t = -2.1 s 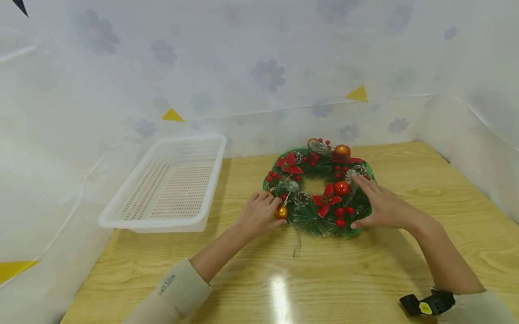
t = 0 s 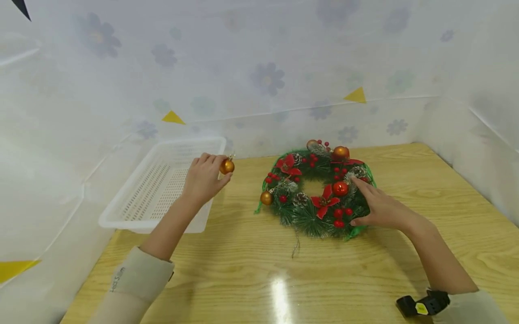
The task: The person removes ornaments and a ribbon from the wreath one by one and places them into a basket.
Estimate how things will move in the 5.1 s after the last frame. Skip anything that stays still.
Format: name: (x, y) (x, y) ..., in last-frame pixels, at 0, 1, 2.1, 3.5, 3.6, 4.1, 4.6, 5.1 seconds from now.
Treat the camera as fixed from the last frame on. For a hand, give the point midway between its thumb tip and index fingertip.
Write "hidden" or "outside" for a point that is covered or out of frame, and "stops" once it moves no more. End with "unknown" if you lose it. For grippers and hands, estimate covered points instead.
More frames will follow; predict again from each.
small gold ball ornament: (228, 167) (196, 185) (200, 195) stops
left hand: (230, 167) (198, 184) (200, 189) (262, 178) (266, 181) (271, 192) stops

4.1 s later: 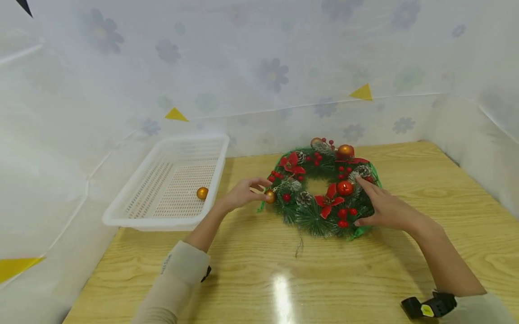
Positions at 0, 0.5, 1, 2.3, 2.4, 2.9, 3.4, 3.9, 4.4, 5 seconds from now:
small gold ball ornament: (270, 196) (270, 195) (272, 193) (277, 187) (277, 187) (262, 175) (220, 163) (192, 169) (191, 183) (189, 199)
left hand: (274, 191) (276, 195) (276, 193) (284, 187) (284, 186) (267, 175) (224, 161) (194, 168) (192, 182) (193, 197)

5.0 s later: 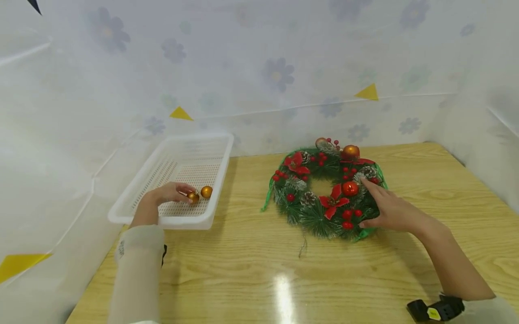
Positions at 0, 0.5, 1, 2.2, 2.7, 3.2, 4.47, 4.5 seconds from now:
green Christmas wreath: (327, 191) (327, 191) (327, 191) (331, 191) (326, 193) (320, 196) (315, 197) (315, 197)
small gold ball ornament: (193, 198) (194, 199) (206, 203) stops
red ball ornament: (350, 189) (350, 189) (350, 189) (350, 189) (339, 193) (322, 197) (301, 193) (301, 193)
orange-gold ball ornament: (351, 153) (351, 153) (351, 153) (352, 152) (354, 157) (353, 164) (352, 174) (352, 174)
left hand: (197, 196) (197, 195) (203, 170) (305, 182) (325, 192) (307, 207) (307, 191) (307, 192)

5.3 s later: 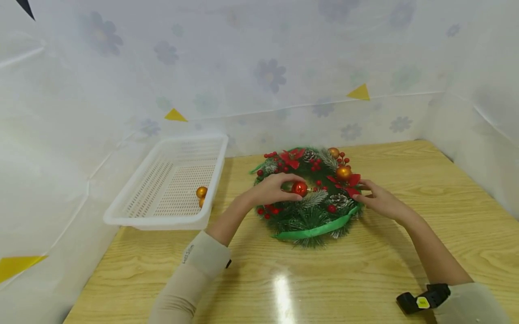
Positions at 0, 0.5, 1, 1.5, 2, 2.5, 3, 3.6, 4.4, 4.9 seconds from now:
red ball ornament: (300, 189) (300, 183) (275, 167) (221, 156) (187, 170) (182, 193) (184, 203) (188, 206) stops
left hand: (306, 190) (307, 185) (280, 168) (227, 157) (192, 170) (187, 193) (189, 204) (189, 198) (232, 165) (308, 191)

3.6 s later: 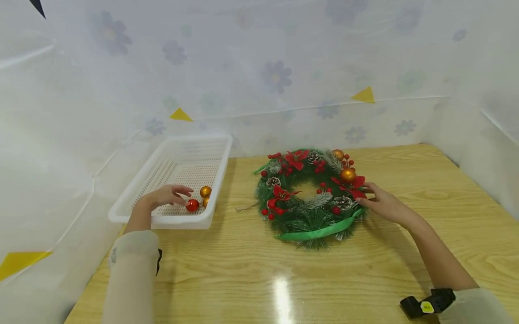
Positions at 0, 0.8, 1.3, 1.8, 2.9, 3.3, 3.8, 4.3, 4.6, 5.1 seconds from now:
orange-gold ball ornament: (348, 174) (348, 174) (348, 174) (348, 175) (331, 197) (332, 195) (331, 193) (327, 187) (327, 181) (327, 170)
left hand: (193, 197) (237, 165) (313, 192) (325, 217) (317, 187) (336, 197) (335, 195) (332, 187) (332, 182) (332, 171)

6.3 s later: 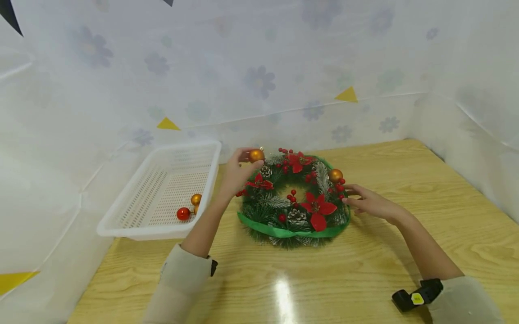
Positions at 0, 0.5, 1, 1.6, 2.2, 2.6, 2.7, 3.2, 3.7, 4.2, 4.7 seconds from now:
orange-gold ball ornament: (256, 157) (218, 160) (188, 176) (181, 199) (180, 203) (179, 207) (180, 207) (183, 201) stops
left hand: (262, 156) (222, 159) (191, 177) (184, 200) (184, 204) (184, 207) (184, 207) (184, 191) (223, 179) (301, 214) (286, 223)

